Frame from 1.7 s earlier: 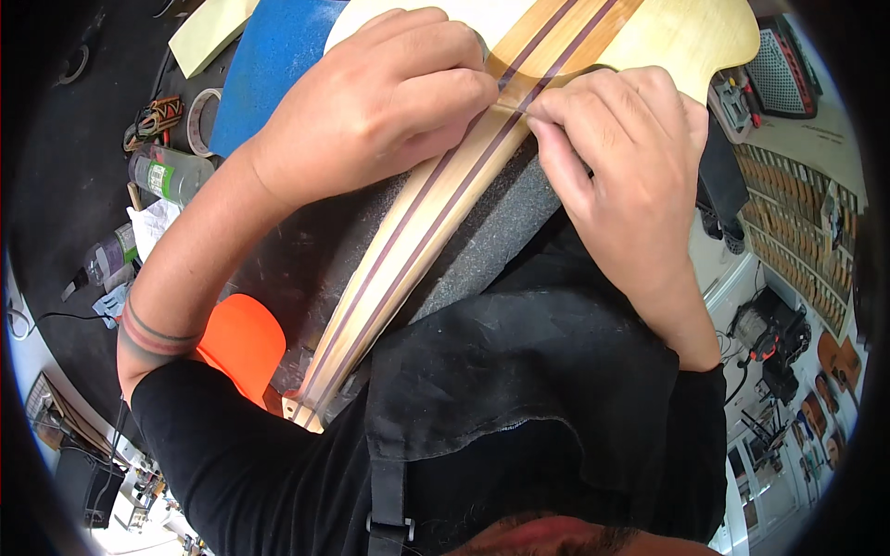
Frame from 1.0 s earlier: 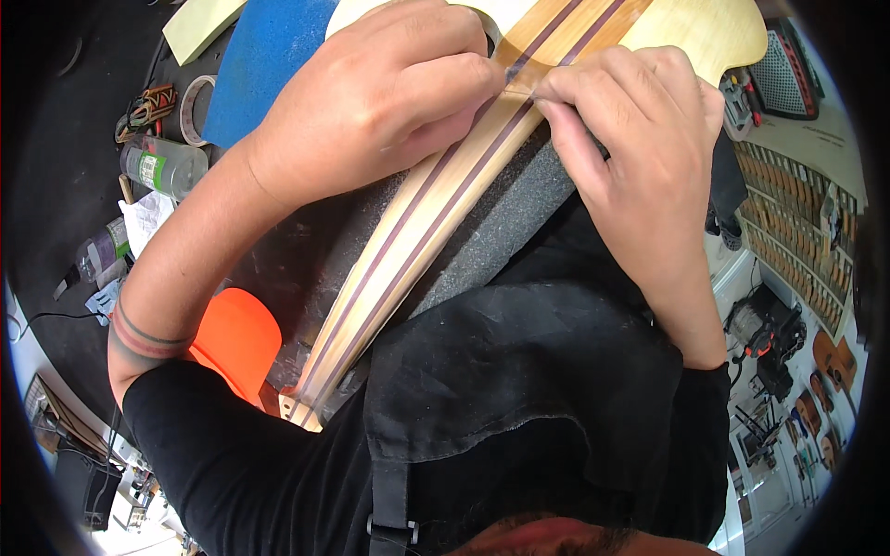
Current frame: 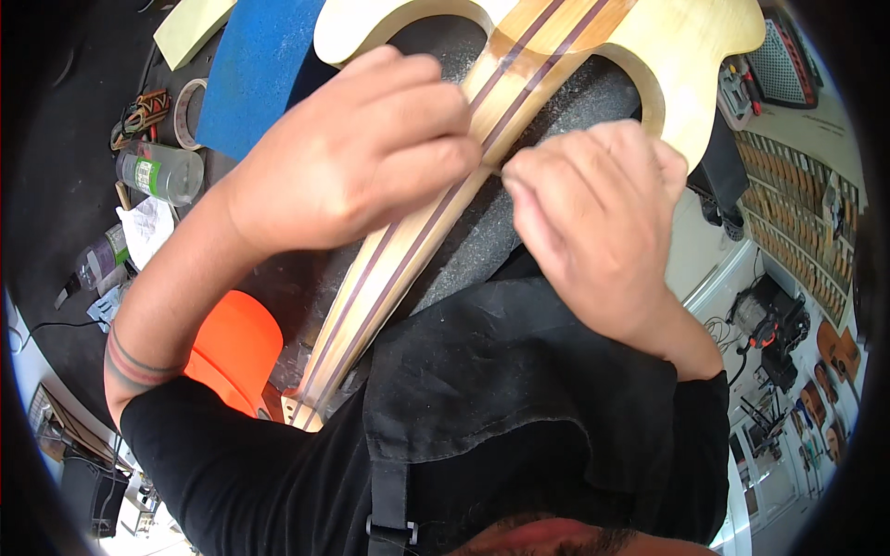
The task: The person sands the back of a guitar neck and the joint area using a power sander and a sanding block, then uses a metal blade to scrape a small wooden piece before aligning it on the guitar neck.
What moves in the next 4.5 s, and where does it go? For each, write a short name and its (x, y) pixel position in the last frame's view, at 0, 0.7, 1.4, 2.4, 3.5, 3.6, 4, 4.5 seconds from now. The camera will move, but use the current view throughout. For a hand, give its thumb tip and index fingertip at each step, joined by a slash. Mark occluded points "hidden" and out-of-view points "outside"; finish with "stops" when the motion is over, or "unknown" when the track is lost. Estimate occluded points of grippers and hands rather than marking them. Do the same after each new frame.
thin metal scraper blade: (492, 170) (496, 159) (492, 170) (519, 87) (509, 133) (534, 102) (496, 150) (518, 85)
left hand: (424, 167)/(469, 145) (424, 153)/(467, 126) (418, 169)/(463, 139) (473, 81)/(505, 68) (442, 134)/(497, 103) (470, 95)/(529, 70) (430, 141)/(475, 113) (469, 75)/(498, 62)
right hand: (528, 181)/(527, 169) (526, 180)/(527, 171) (523, 187)/(525, 179) (557, 109)/(557, 95) (547, 160)/(549, 153) (566, 130)/(570, 122) (530, 177)/(532, 165) (555, 108)/(551, 93)

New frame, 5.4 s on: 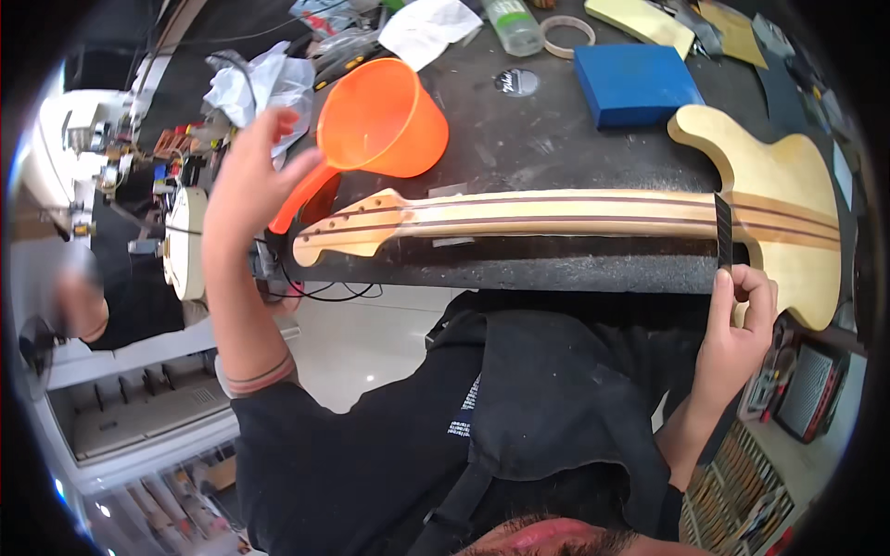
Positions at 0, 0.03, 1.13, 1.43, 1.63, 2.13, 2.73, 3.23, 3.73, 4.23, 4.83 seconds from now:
thin metal scraper blade: (725, 236) (723, 236) (739, 258) (731, 229) (725, 227) (726, 231) (721, 226) (713, 218) (707, 223) (694, 228) (686, 222)
left hand: (320, 149)/(299, 111) (311, 170)/(286, 133) (296, 71)/(267, 52) (697, 173)/(739, 146) (705, 204)/(733, 188) (653, 129)/(659, 132) (697, 204)/(722, 204) (692, 190)/(710, 196) (683, 189)/(705, 197) (669, 196)/(690, 203) (662, 190)/(684, 198)
right hand: (720, 274)/(726, 282) (720, 275)/(726, 283) (739, 298)/(745, 301) (737, 264)/(745, 268) (733, 260)/(743, 261) (734, 266)/(742, 264) (724, 257)/(735, 250) (721, 245)/(728, 234) (713, 250)/(724, 239) (701, 252)/(712, 243) (693, 247)/(705, 237)

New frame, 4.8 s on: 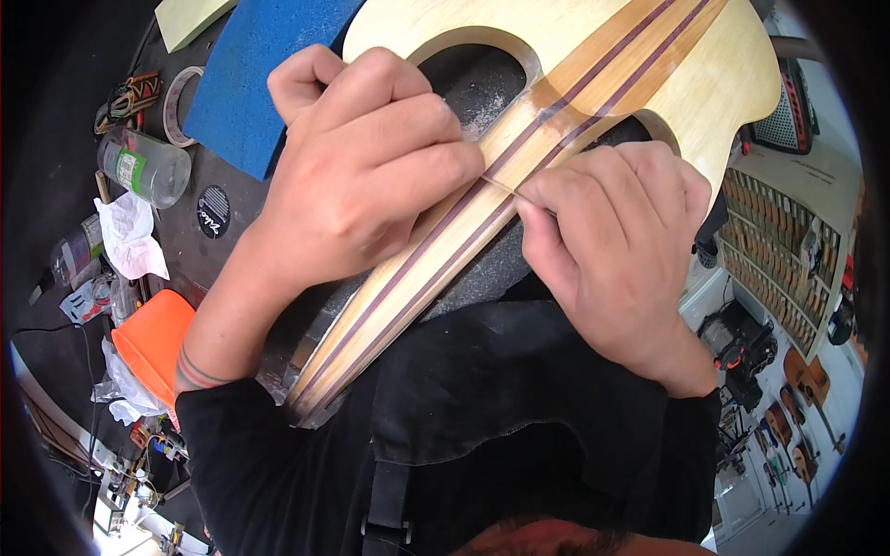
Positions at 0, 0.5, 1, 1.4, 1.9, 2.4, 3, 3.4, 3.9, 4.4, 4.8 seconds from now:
thin metal scraper blade: (501, 186) (497, 170) (544, 130) (516, 175) (547, 140) (555, 135) (522, 176) (539, 134) (542, 123) (520, 157) (546, 122)
left hand: (431, 174)/(470, 156) (426, 163)/(467, 142) (503, 102)/(520, 93) (456, 147)/(491, 136) (486, 109)/(527, 105) (532, 113)/(556, 91) (449, 153)/(498, 141) (469, 111)/(519, 99) (490, 98)/(515, 86) (444, 140)/(490, 120) (486, 123)/(521, 97)
right hand: (539, 198)/(547, 186) (532, 192)/(537, 175) (577, 154)/(583, 147) (555, 190)/(562, 185) (569, 165)/(579, 160) (578, 157)/(591, 155) (552, 192)/(559, 183) (569, 158)/(576, 152) (570, 145)/(580, 138) (558, 176)/(564, 161) (577, 157)/(581, 140)

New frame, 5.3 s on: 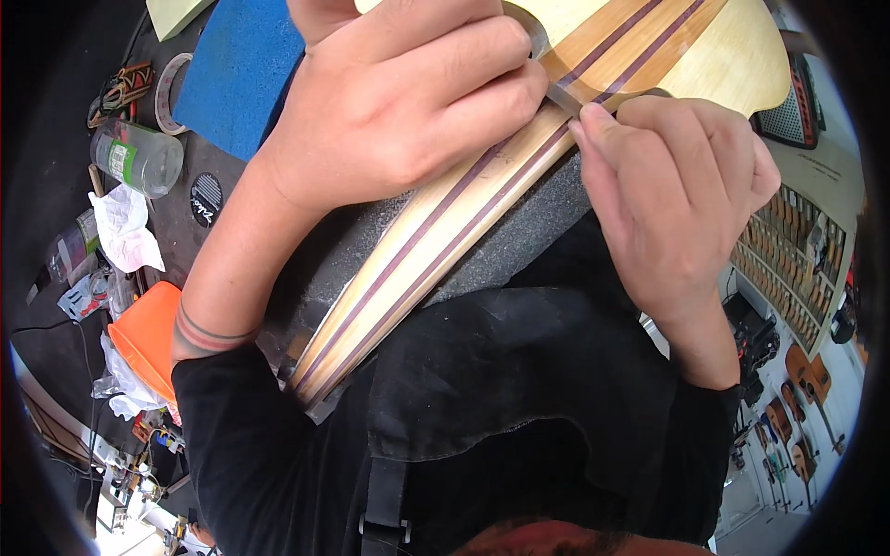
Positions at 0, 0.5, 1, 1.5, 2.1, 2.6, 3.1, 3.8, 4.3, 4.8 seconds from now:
thin metal scraper blade: (562, 99) (562, 105) (573, 107) (580, 116) (577, 118) (576, 120) (523, 179) (503, 192) (612, 120) (600, 117)
left hand: (500, 81)/(534, 60) (501, 106)/(547, 74) (513, 84)/(552, 62) (486, 131)/(556, 86) (490, 127)/(558, 92) (506, 115)/(563, 91) (468, 162)/(495, 148) (442, 178)/(478, 165) (586, 60)/(604, 49) outside
right hand: (593, 134)/(600, 121) (587, 137)/(600, 131) (599, 141)/(610, 131) (606, 147)/(617, 138) (600, 153)/(615, 153) (590, 159)/(608, 160) (555, 199)/(573, 196) (538, 208)/(554, 210) (623, 163)/(643, 160) (645, 151)/(682, 118)

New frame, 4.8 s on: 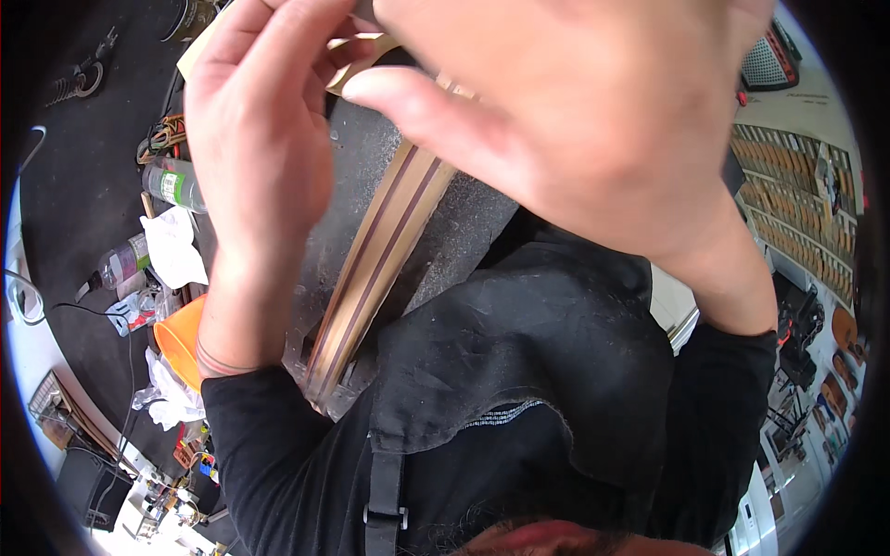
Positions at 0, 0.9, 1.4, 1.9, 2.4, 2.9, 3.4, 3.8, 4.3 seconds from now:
thin metal scraper blade: (488, 81) (491, 88) (485, 108) (466, 155) (481, 111) (484, 106) (489, 89) (482, 93) (484, 105)
left hand: (264, 25)/outside (457, 92)/(474, 68) (440, 121)/(477, 91) (425, 160)/(461, 129) (439, 128)/(472, 96) (443, 116)/(472, 86) (452, 102)/(471, 73) (434, 117)/(464, 82) (437, 127)/(465, 91)
right hand: (539, 93)/(543, 52) (519, 108)/(514, 87) (517, 127)/(512, 108) (502, 167)/(495, 148) (509, 132)/(504, 115) (518, 125)/(507, 104) (515, 104)/(514, 84) (514, 115)/(505, 91) (522, 124)/(511, 97)

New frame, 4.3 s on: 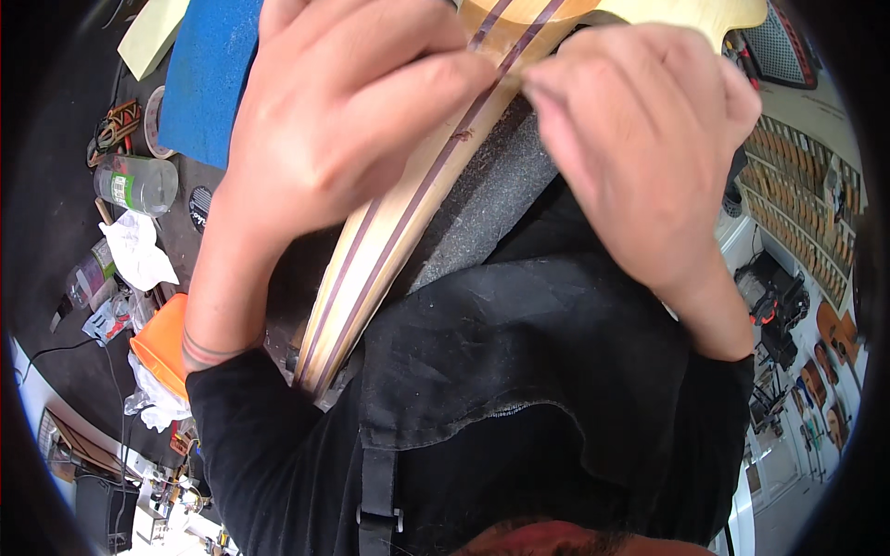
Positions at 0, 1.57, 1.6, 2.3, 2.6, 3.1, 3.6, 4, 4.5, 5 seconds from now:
thin metal scraper blade: (510, 76) (483, 69) (489, 58) (491, 35) (477, 47) (485, 40) (479, 28) (473, 31) (496, 42) (517, 58)
left hand: (444, 101)/(490, 58) (436, 58)/(451, 34) (432, 54)/(449, 31) (452, 36)/(454, 23) (438, 34)/(437, 30) (433, 30)/(424, 35) (437, 23)/(423, 31) (430, 32)/(428, 30) (442, 38)/(435, 31) (462, 51)/(473, 28)
right hand: (553, 103)/(549, 71) (533, 90)/(521, 70) (537, 83)/(525, 61) (542, 62)/(527, 46) (532, 67)/(514, 51) (534, 61)/(518, 44) (535, 54)/(518, 37) (525, 51)/(506, 34) (542, 71)/(527, 52) (551, 81)/(547, 68)

